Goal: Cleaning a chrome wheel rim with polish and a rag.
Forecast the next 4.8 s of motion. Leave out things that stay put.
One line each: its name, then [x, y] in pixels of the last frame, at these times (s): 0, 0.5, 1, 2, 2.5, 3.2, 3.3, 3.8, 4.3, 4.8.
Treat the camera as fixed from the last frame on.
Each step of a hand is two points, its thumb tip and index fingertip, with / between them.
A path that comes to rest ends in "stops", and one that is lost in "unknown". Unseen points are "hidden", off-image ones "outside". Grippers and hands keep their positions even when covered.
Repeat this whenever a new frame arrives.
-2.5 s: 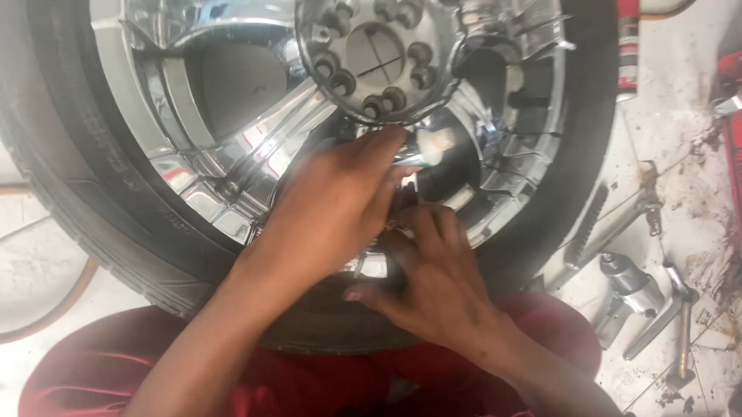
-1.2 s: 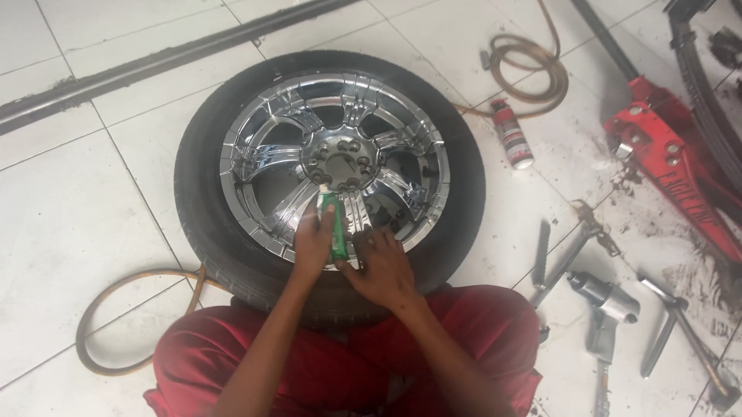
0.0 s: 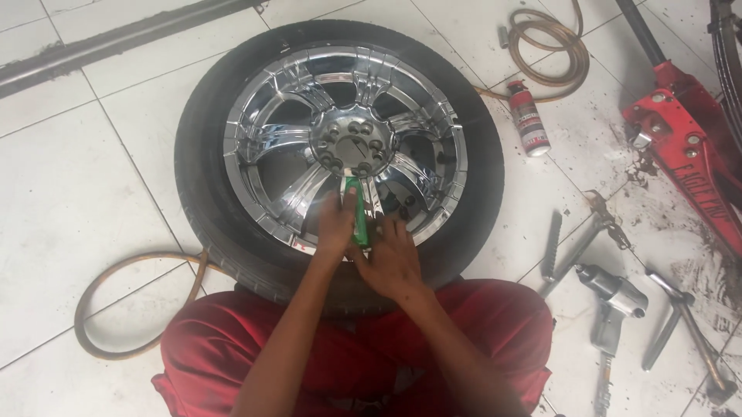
green and white polish tube: [356, 211] [348, 207] [339, 195] [305, 167] [302, 166] [304, 165] [307, 166] [310, 167] [313, 169] [316, 168]
small beige rag: hidden hidden [392, 213] [364, 188] [354, 209] [356, 211] [356, 206] [358, 212] [354, 211] [361, 201]
left hand: [353, 190]/[355, 199] [341, 185]/[346, 182] [330, 175]/[339, 177] [300, 148]/[312, 153] [298, 147]/[309, 148] [302, 145]/[312, 145] [306, 147]/[314, 144] [308, 149]/[318, 148] [312, 152]/[321, 150] [317, 151]/[325, 148]
right hand: [351, 248]/[368, 237] [347, 246]/[363, 240] [381, 229]/[380, 216] [363, 195]/[359, 193] [354, 220]/[347, 212] [352, 220]/[347, 214] [352, 210]/[348, 207] [350, 225]/[351, 217] [345, 214]/[371, 175] [344, 205]/[363, 181]

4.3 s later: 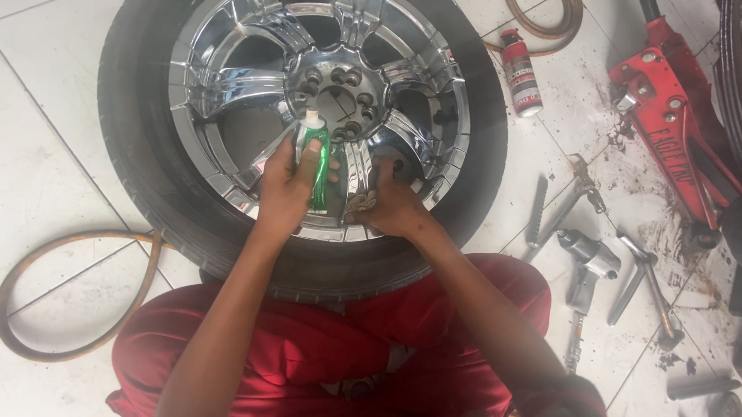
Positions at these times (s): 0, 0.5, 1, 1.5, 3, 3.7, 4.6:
green and white polish tube: [317, 162] [321, 162] [347, 186] [344, 181] [321, 168] [272, 144] [287, 151]
small beige rag: [361, 205] [369, 193] [370, 201] [370, 200] [376, 229] [371, 198] [351, 164]
left hand: [317, 143]/[325, 136] [324, 142]/[331, 134] [351, 167]/[358, 166] [347, 159]/[354, 163] [317, 154]/[324, 146] [259, 125]/[264, 120] [275, 130]/[282, 121]
right hand: [351, 210]/[380, 160] [350, 201]/[370, 167] [357, 211]/[375, 167] [352, 212]/[370, 167] [373, 240]/[382, 232] [370, 220]/[371, 210] [349, 181]/[352, 162]

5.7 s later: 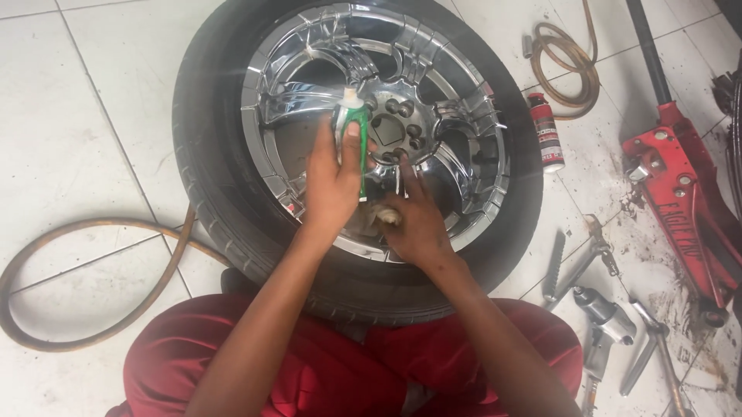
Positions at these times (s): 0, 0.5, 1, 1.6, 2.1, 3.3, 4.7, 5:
green and white polish tube: [355, 141] [356, 145] [396, 190] [496, 243] [467, 114] [455, 171] [451, 177] [404, 213]
small beige rag: [380, 215] [380, 212] [450, 191] [526, 245] [489, 106] [487, 167] [479, 166] [437, 206]
chrome wheel with black tire: [387, 130] [387, 130] [387, 130] [387, 130] [387, 130] [387, 130] [404, 144] [397, 142]
left hand: [355, 126]/[361, 119] [357, 129]/[359, 120] [390, 164]/[399, 154] [361, 267]/[353, 217] [386, 236]/[374, 194] [446, 206]/[403, 146] [389, 147]/[379, 134] [355, 118]/[350, 104]
right hand: [379, 223]/[375, 206] [382, 221]/[380, 198] [454, 191]/[451, 182] [506, 235]/[497, 225] [476, 92]/[474, 110] [487, 151]/[477, 156] [472, 156]/[468, 155] [430, 193]/[424, 192]

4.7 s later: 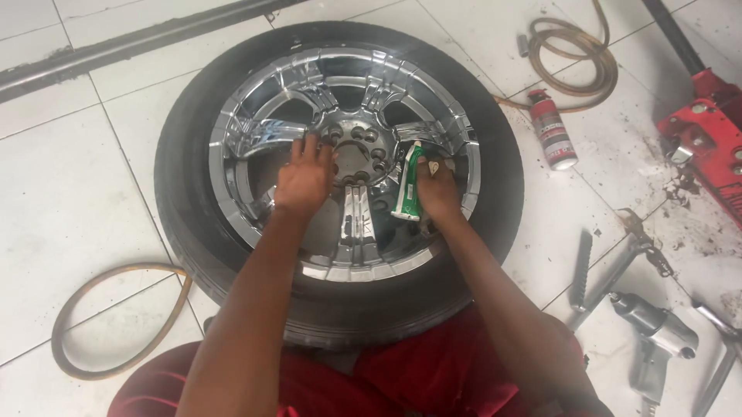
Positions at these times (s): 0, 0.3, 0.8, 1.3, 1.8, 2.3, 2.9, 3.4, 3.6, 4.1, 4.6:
green and white polish tube: [409, 183] [360, 221] [394, 196] [405, 221] [424, 195] [382, 212] [357, 214] [355, 208] [354, 217] stops
small beige rag: [434, 168] [392, 210] [428, 202] [435, 223] [457, 193] [418, 213] [393, 226] [391, 212] [390, 223] stops
left hand: [335, 163]/[327, 154] [300, 143]/[295, 133] [271, 153]/[257, 128] [272, 187]/[275, 194] [282, 195]/[283, 187] [330, 194]/[313, 185] [355, 212]/[355, 196] [356, 205]/[349, 181] [352, 217]/[351, 197] stops
right hand: [421, 159]/[424, 160] [379, 198]/[381, 200] [415, 185]/[413, 188] [416, 208]/[418, 204] [438, 179]/[436, 178] [400, 202]/[402, 198] [364, 216]/[370, 198] [361, 205]/[369, 174] [360, 218]/[368, 186] [358, 220]/[362, 196] [357, 221]/[360, 198]

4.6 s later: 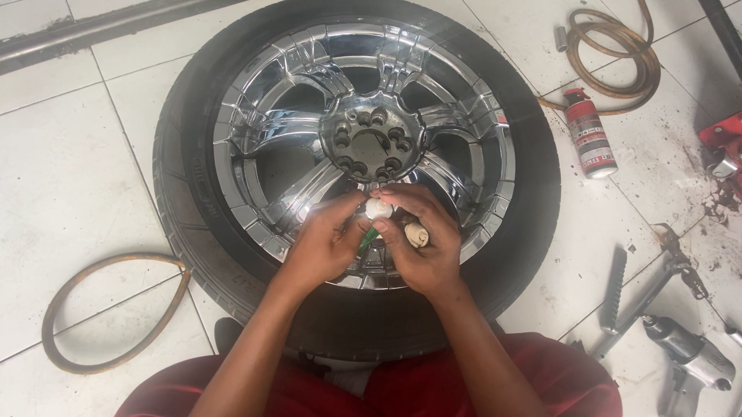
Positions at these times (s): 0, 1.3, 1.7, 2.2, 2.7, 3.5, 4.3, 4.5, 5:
green and white polish tube: [372, 224] [375, 223] [373, 221] [254, 174] [306, 187] [289, 178] [251, 173] [258, 174] [259, 175]
small beige rag: [416, 234] [423, 233] [423, 231] [385, 216] hidden hidden hidden hidden hidden
left hand: [369, 218]/[374, 198] [371, 220]/[372, 201] [373, 219]/[373, 205] [248, 146]/[252, 131] [303, 165]/[315, 154] [288, 164]/[300, 151] [240, 150]/[253, 141] [248, 151]/[259, 137] [250, 153]/[261, 136]
right hand: [375, 224]/[380, 199] [379, 223]/[382, 197] [379, 225]/[379, 204] [359, 216]/[351, 168] [346, 238]/[350, 194] [352, 261]/[345, 239] [350, 271]/[367, 250] [349, 232]/[344, 199] [351, 255]/[356, 237]

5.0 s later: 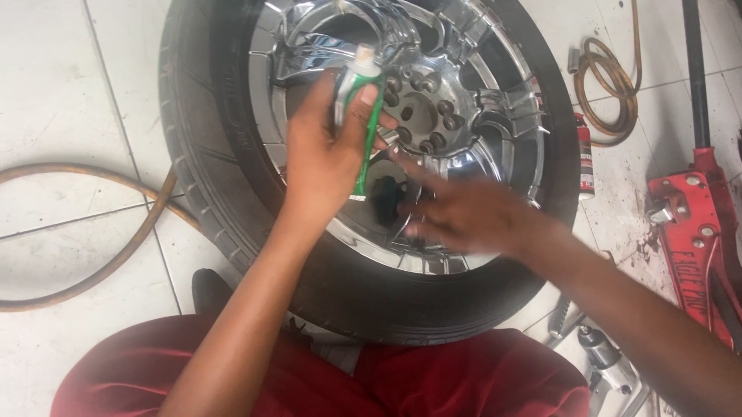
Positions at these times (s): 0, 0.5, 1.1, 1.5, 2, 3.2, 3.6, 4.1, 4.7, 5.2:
green and white polish tube: [361, 119] [373, 127] [376, 120] [373, 114] [381, 120] [388, 122] [390, 125] [394, 125] [400, 130] [401, 134]
small beige rag: hidden hidden [482, 155] [402, 167] [415, 160] [407, 239] [423, 186] [428, 197] [426, 218] [416, 220]
left hand: [373, 88]/[374, 70] [390, 95]/[387, 83] [392, 105]/[393, 92] [391, 104]/[388, 103] [397, 109]/[391, 99] [404, 110]/[403, 105] [410, 112]/[405, 106] [416, 112]/[412, 102] [416, 110]/[413, 106] [419, 112]/[415, 110]
right hand: [412, 236]/[408, 216] [407, 225]/[402, 199] [455, 152]/[466, 138] [409, 179]/[397, 153] [418, 165]/[407, 147] [403, 232]/[403, 221] [416, 192]/[413, 162] [429, 186]/[425, 177] [409, 222]/[415, 215] [411, 233]/[414, 219]

